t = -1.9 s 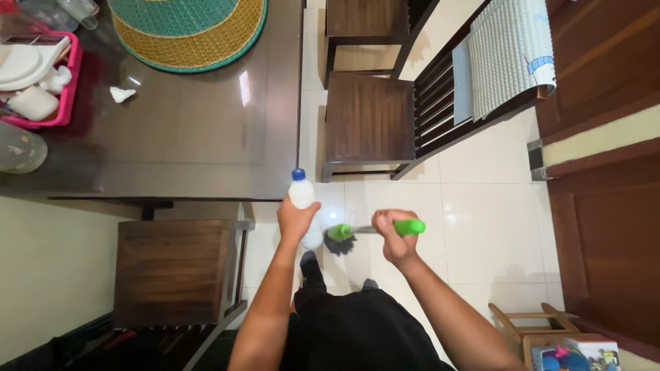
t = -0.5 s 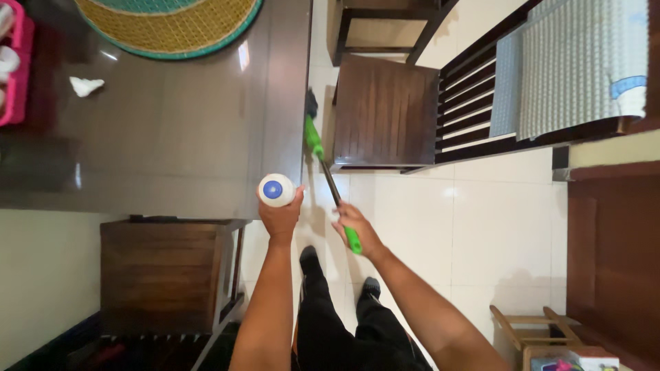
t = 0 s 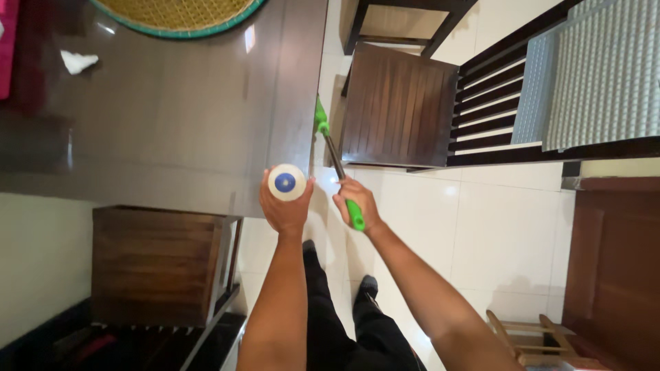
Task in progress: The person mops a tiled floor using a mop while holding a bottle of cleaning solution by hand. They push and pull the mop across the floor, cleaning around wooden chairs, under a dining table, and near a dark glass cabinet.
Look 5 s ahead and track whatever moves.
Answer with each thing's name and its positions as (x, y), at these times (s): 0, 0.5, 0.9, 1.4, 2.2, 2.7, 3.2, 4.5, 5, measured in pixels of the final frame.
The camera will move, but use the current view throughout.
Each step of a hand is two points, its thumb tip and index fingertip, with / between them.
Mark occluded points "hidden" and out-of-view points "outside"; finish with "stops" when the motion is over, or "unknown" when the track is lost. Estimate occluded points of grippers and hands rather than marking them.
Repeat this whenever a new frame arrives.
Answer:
green-handled mop with dark strands: (336, 160) (363, 266) (348, 260) (340, 202) (325, 129) (332, 177) (345, 317) outside outside
plastic bottle with blue cap: (287, 185) (284, 173) (283, 173) (280, 179) (274, 184) (278, 185) (269, 179) outside outside
left hand: (313, 182)/(273, 170) (311, 176)/(272, 166) (309, 173)/(270, 165) (307, 175)/(266, 164) (302, 177)/(264, 166) (307, 184)/(268, 178) (295, 183)/(259, 168) outside outside
right hand: (335, 195)/(340, 200) (372, 324)/(380, 335) (346, 323)/(362, 329) (336, 233)/(348, 242) (325, 160)/(331, 160) (337, 220)/(339, 227) outside outside outside

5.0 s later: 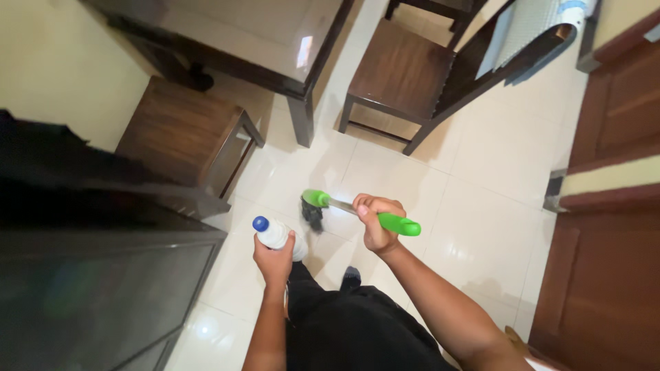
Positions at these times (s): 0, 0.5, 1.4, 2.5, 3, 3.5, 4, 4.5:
green-handled mop with dark strands: (349, 208) (304, 205) (279, 191) (352, 221) (297, 183) (270, 124) (273, 169) (260, 121)
plastic bottle with blue cap: (279, 238) (275, 256) (242, 227) (287, 174) (255, 198) (222, 216) (211, 195) (212, 164)
left hand: (292, 232)/(274, 228) (286, 248)/(267, 245) (254, 220)/(234, 214) (293, 163)/(283, 165) (263, 188)/(248, 185) (233, 208)/(221, 203) (221, 188)/(207, 183) (223, 158)/(209, 153)
right hand: (365, 206)/(373, 224) (324, 216)/(324, 217) (310, 220)/(309, 217) (382, 266)/(380, 254) (309, 228)/(308, 215) (282, 159)/(283, 151) (290, 214)/(292, 208) (282, 156)/(282, 160)

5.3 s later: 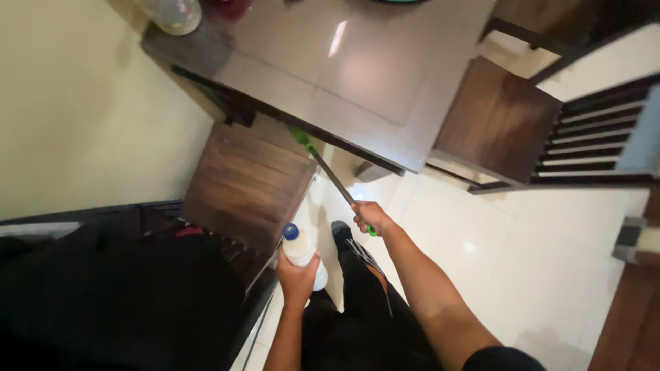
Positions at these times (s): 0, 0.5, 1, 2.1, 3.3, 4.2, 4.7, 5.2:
green-handled mop with dark strands: (332, 177) (360, 254) (372, 244) (341, 167) (364, 254) outside (357, 357) outside
plastic bottle with blue cap: (303, 257) (302, 298) (319, 294) (320, 251) (323, 352) outside outside outside
left hand: (317, 253)/(296, 236) (316, 295)/(300, 278) (333, 294)/(318, 277) (335, 248)/(316, 234) (340, 350)/(322, 331) outside outside outside
right hand: (354, 206)/(351, 203) (380, 312)/(376, 320) (385, 295)/(382, 293) (378, 204)/(375, 202) (372, 295)/(370, 302) outside outside outside

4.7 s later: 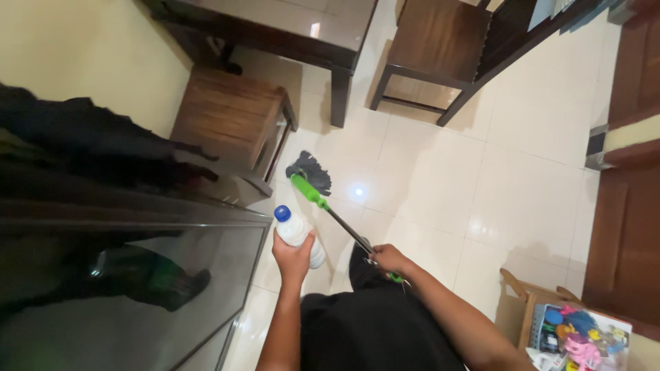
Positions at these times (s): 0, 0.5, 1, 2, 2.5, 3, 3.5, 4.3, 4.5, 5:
green-handled mop with dark strands: (341, 222) (307, 248) (309, 328) (323, 284) (415, 338) outside outside (425, 293) (423, 339) outside
plastic bottle with blue cap: (298, 236) (253, 315) (246, 353) outside outside outside outside outside outside outside
left hand: (311, 231)/(295, 222) (268, 310)/(250, 296) (262, 354)/(246, 338) outside outside outside outside outside/(357, 358) outside outside
right hand: (371, 255)/(368, 259) (328, 292)/(328, 294) outside (342, 335)/(344, 328) outside outside outside (414, 351)/(411, 348) outside outside

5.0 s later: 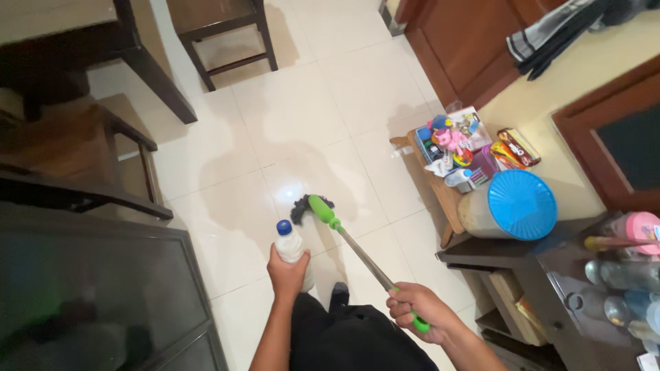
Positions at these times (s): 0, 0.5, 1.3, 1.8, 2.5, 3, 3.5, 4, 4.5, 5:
green-handled mop with dark strands: (359, 250) (359, 229) (341, 181) (340, 170) (386, 189) (409, 238) (367, 152) (375, 153) (443, 214) (386, 202)
plastic bottle with blue cap: (293, 254) (317, 221) (315, 159) (303, 164) (325, 215) (372, 238) (342, 209) (336, 192) (374, 229) (370, 271)
left hand: (307, 250)/(290, 243) (330, 221)/(315, 210) (325, 165)/(314, 156) (315, 163)/(302, 155) (337, 211)/(321, 206) (386, 236)/(368, 227) (355, 207)/(338, 201) (350, 190)/(333, 182) (388, 226)/(370, 220) (385, 265)/(364, 261)
right hand: (393, 292)/(396, 293) (377, 273)/(376, 257) (349, 214)/(349, 203) (355, 219)/(357, 216) (416, 250)/(417, 243) (446, 292)/(445, 286) (397, 192)/(400, 198) (410, 200)/(412, 204) (497, 277)/(485, 275) (413, 234)/(413, 239)

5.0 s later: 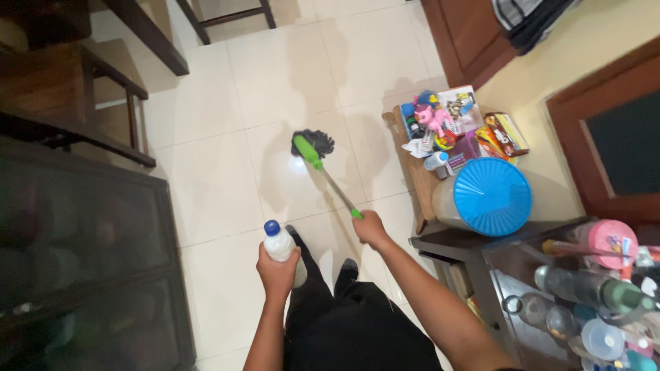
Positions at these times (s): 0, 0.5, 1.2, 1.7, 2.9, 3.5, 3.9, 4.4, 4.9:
green-handled mop with dark strands: (331, 182) (301, 128) (320, 193) (319, 213) (296, 100) (397, 198) (458, 232) (409, 185) (397, 127)
plastic bottle with blue cap: (283, 251) (248, 248) (252, 268) (270, 260) (224, 183) (323, 227) (359, 230) (359, 183) (362, 135)
left hand: (298, 247)/(279, 241) (261, 241)/(242, 237) (266, 262)/(248, 257) (285, 255)/(266, 247) (239, 180)/(222, 171) (338, 227)/(322, 216) (374, 233)/(357, 220) (373, 187)/(358, 172) (375, 141)/(363, 125)
right hand: (354, 218)/(355, 223) (313, 146)/(315, 142) (338, 203)/(341, 216) (336, 222)/(338, 231) (305, 120)/(309, 127) (412, 231)/(411, 238) (474, 247)/(473, 260) (406, 227)/(409, 233) (393, 167)/(393, 161)

